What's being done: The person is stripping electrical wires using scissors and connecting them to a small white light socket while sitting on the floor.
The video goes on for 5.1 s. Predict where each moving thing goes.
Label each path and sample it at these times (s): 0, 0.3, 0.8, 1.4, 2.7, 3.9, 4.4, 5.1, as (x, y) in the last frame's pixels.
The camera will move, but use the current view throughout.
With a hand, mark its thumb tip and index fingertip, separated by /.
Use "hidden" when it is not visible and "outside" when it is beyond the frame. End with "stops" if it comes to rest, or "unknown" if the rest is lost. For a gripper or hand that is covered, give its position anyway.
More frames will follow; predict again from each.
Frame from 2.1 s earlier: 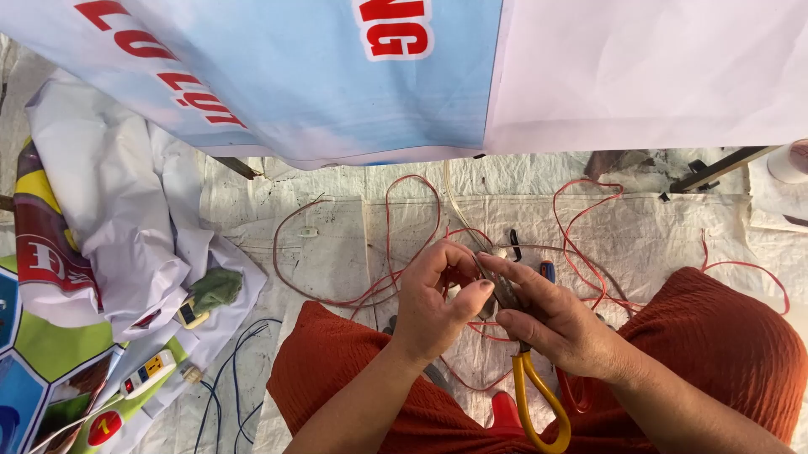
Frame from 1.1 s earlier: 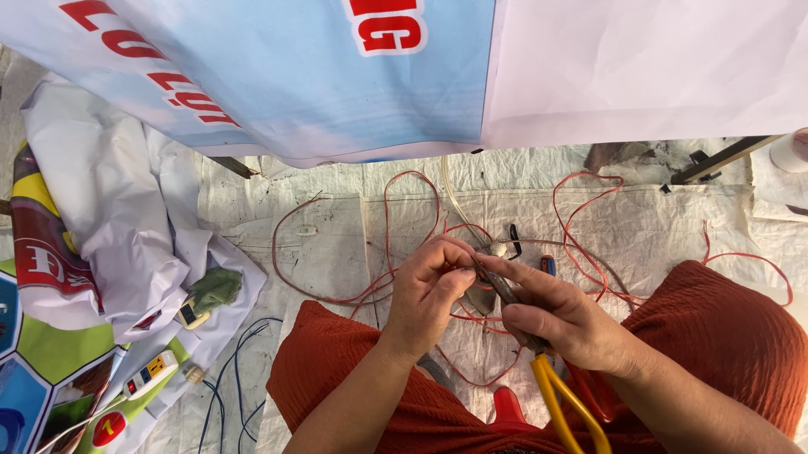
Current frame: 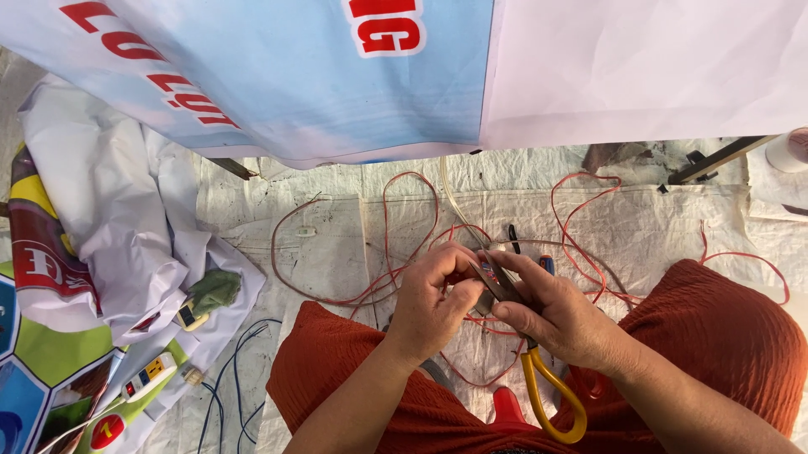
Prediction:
scissors with yellow and red handles: (518, 315) (521, 310) (524, 303) (519, 297) (497, 280) (498, 280) (512, 278) (551, 261)
red wire piece: (485, 271) (489, 274) (490, 277) (492, 279) (458, 256) (458, 260) (458, 256) (498, 273)
left hand: (480, 280)/(478, 288) (481, 278)/(479, 287) (485, 280)/(480, 289) (506, 292)/(492, 295) (463, 279)/(458, 265) (461, 271)/(460, 265) (455, 267)/(453, 266) (486, 283)/(496, 275)
right hand: (500, 312)/(488, 256) (495, 307)/(495, 270) (500, 304)/(495, 275) (502, 309)/(508, 227) (486, 359)/(489, 230) (487, 332)/(489, 242) (492, 342)/(495, 238) (510, 284)/(525, 228)

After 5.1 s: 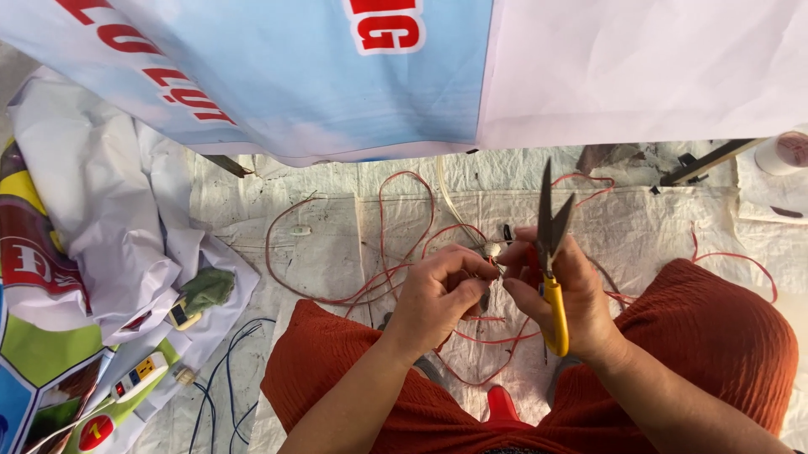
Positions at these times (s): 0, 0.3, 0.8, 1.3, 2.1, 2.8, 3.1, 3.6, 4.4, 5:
scissors with yellow and red handles: (548, 262) (529, 269) (564, 228) (529, 254) (492, 264) (493, 261) (492, 262) (493, 259) (487, 269) (524, 247)
red wire piece: (495, 274) (498, 279) (505, 279) (433, 278) (434, 243) (430, 241) (430, 241) (431, 237) (433, 237) (450, 221)
left hand: (483, 283)/(493, 276) (489, 293)/(495, 280) (501, 288)/(509, 273) (431, 242)/(438, 229) (441, 252)/(436, 245) (439, 251)/(434, 257) (439, 251)/(435, 255) (439, 249)/(436, 254) (439, 247)/(437, 229) (457, 237)/(458, 232)
right hand: (507, 285)/(522, 229) (502, 288)/(506, 238) (523, 271)/(534, 225) (491, 307)/(519, 218) (489, 303)/(496, 231) (494, 300)/(502, 226) (491, 298)/(501, 225) (493, 296)/(502, 225) (476, 314)/(483, 237) (516, 288)/(523, 221)

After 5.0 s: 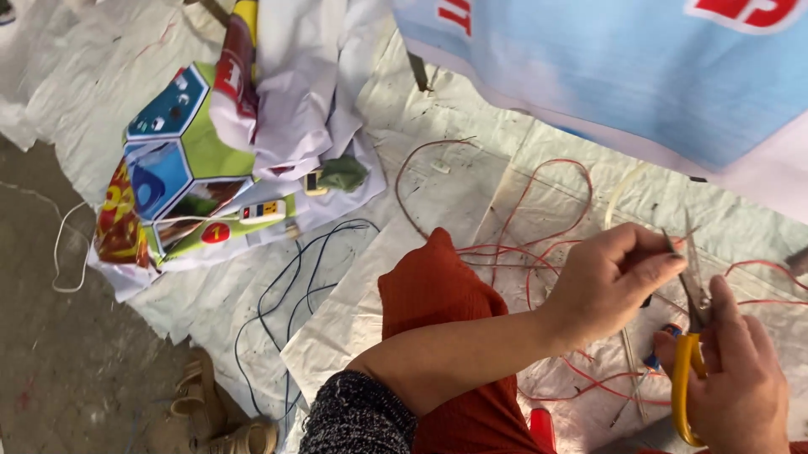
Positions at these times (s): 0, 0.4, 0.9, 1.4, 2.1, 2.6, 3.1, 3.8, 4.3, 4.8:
scissors with yellow and red handles: (701, 313) (691, 306) (690, 310) (674, 306) (667, 303) (673, 303) (684, 304) (673, 303) (679, 306) (708, 313)
red wire piece: (674, 248) (657, 251) (656, 254) (641, 255) (624, 268) (638, 270) (643, 269) (646, 270) (647, 271) (662, 271)
left hand: (674, 269)/(674, 264) (661, 269)/(658, 269) (656, 266)/(653, 269) (650, 264)/(642, 268) (623, 268)/(637, 258) (635, 274)/(650, 268) (642, 276)/(648, 279) (646, 276)/(658, 273) stops
right hand: (662, 347)/(719, 286) (653, 341)/(713, 285) (652, 339)/(718, 286) (650, 337)/(713, 280) (649, 340)/(700, 279) (669, 346)/(707, 282) (695, 340)/(717, 286) (654, 336)/(707, 272) (669, 334)/(709, 279) (673, 328)/(724, 283)

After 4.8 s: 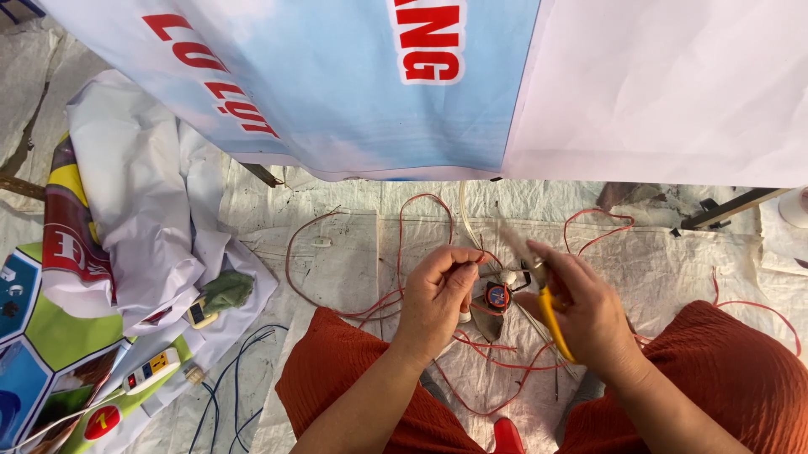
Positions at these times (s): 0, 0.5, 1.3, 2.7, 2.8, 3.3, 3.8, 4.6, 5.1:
scissors with yellow and red handles: (537, 271) (564, 261) (557, 290) (524, 289) (518, 292) (518, 294) (518, 288) (572, 276) (597, 265)
red wire piece: (480, 259) (516, 287) (515, 290) (469, 284) (473, 285) (470, 280) (471, 274) (515, 288) (529, 286)
left hand: (474, 270)/(481, 261) (515, 298)/(517, 298) (507, 284)/(511, 283) (469, 280)/(473, 279) (470, 282)/(469, 281) (472, 288)/(468, 283) (471, 278)/(475, 278) (514, 285)/(519, 280) (504, 273)/(479, 235)
right hand: (521, 294)/(536, 244) (529, 298)/(535, 240) (528, 301)/(536, 258) (513, 355)/(510, 257) (512, 350)/(506, 259) (509, 330)/(508, 262) (508, 316)/(514, 263) (529, 301)/(542, 248) (554, 289)/(565, 242)

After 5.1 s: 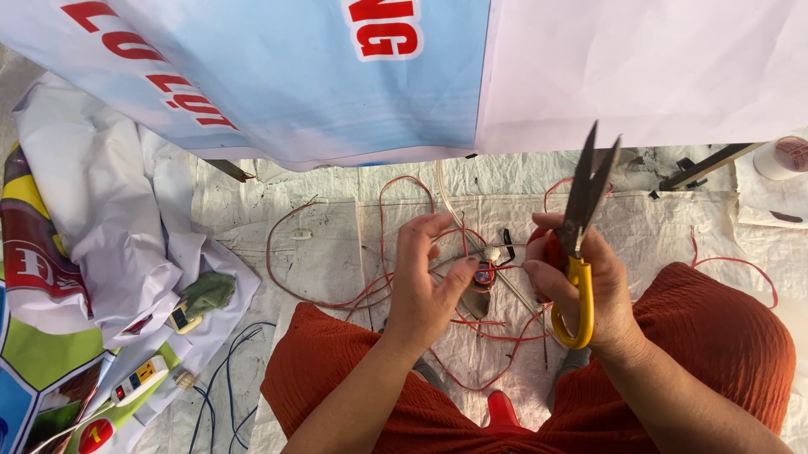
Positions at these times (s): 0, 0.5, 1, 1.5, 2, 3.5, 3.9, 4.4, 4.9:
scissors with yellow and red handles: (572, 240) (549, 246) (499, 257) stops
red wire piece: (505, 266) (462, 244) (442, 245) stops
left hand: (477, 255)/(452, 217) (457, 251)/(459, 234) (446, 246)/(453, 234) (454, 253)/(450, 241) (459, 255)/(448, 263) (455, 250)/(450, 249) (455, 254)/(451, 258) stops
right hand: (531, 267)/(540, 218) (512, 279)/(514, 231) (481, 301)/(498, 229) (494, 293)/(501, 223) (495, 292)/(500, 224) (498, 292)/(500, 224) stops

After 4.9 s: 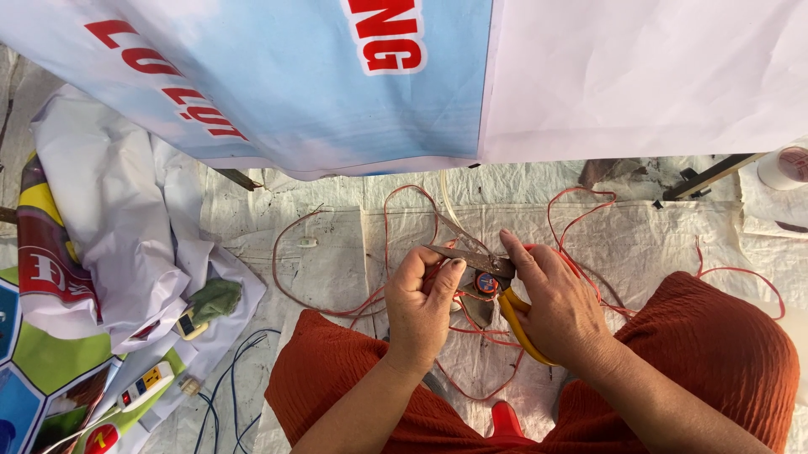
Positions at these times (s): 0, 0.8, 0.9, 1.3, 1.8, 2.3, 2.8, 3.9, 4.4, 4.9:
scissors with yellow and red handles: (502, 267) (519, 267) (508, 263) (504, 264) (504, 265) (562, 244) (534, 253) (500, 264) (503, 265) (526, 236)
red wire piece: (451, 255) (450, 246) (449, 249) (449, 255) (447, 258) (484, 273) (465, 257) (446, 249) (448, 251) (513, 290)
left hand: (460, 261)/(454, 271) (448, 254)/(458, 245) (451, 256)/(459, 249) (452, 261)/(459, 253) (448, 260)/(457, 258) (480, 276)/(494, 270) (457, 258)/(473, 249) (447, 258)/(454, 245) (450, 261)/(455, 247) (513, 313)/(530, 293)
right hand: (507, 301)/(507, 232) (503, 300)/(513, 231) (500, 295)/(508, 225) (514, 294)/(507, 225) (520, 278)/(505, 233) (523, 275)/(536, 218) (495, 291)/(534, 220) (488, 301)/(506, 233) (488, 302)/(505, 231) (520, 255)/(537, 205)

